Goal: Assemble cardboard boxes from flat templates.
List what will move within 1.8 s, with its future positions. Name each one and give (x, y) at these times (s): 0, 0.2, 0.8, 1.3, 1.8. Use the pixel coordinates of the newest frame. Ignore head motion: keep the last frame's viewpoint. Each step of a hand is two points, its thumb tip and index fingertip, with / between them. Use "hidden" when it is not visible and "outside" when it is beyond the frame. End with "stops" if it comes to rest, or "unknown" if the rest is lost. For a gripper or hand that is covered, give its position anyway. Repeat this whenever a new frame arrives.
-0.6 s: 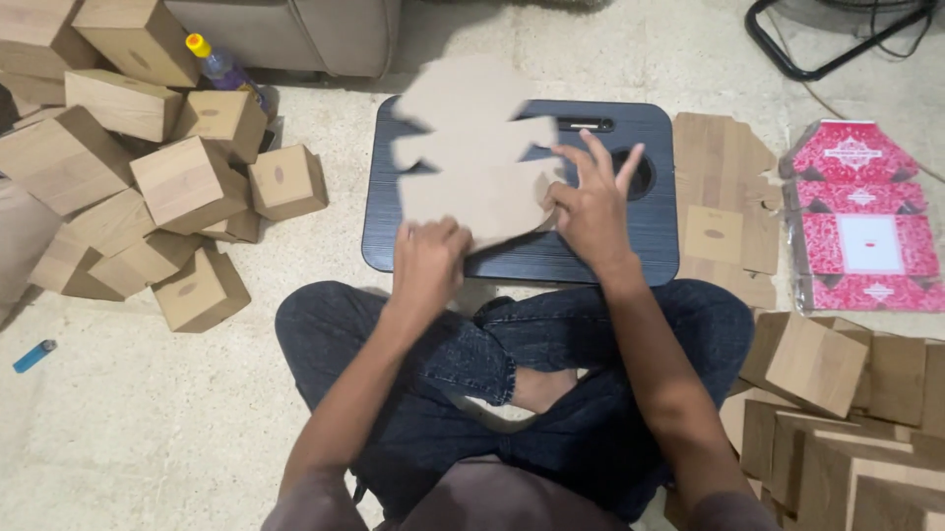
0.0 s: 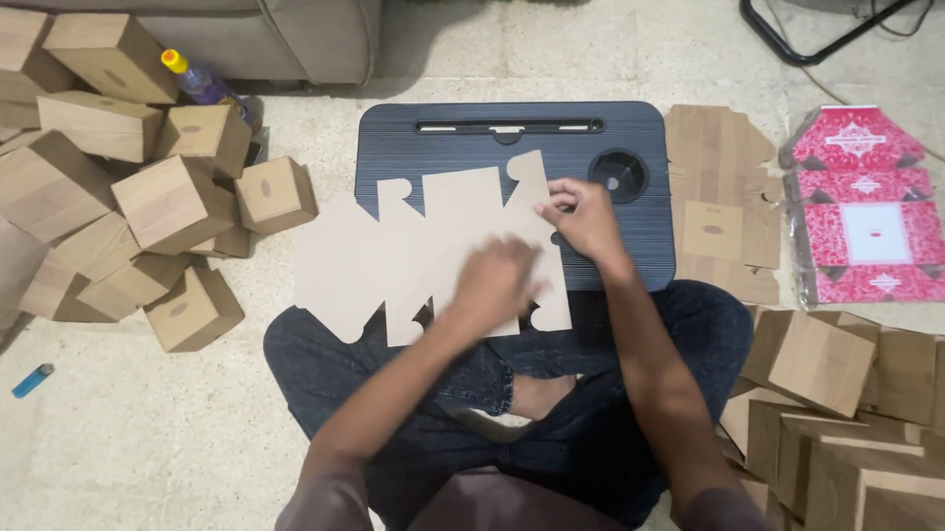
flat die-cut cardboard box template: (436, 258) (435, 260) (437, 244) (435, 245) (413, 263)
left hand: (542, 287)/(538, 253) (522, 219)/(522, 196) (509, 220)/(520, 218) (486, 226)/(510, 216) (444, 235)/(447, 168)
right hand: (541, 211)/(542, 188) (548, 219)/(552, 210) (568, 217)/(544, 215) (591, 220)/(560, 214) (538, 207)/(546, 215)

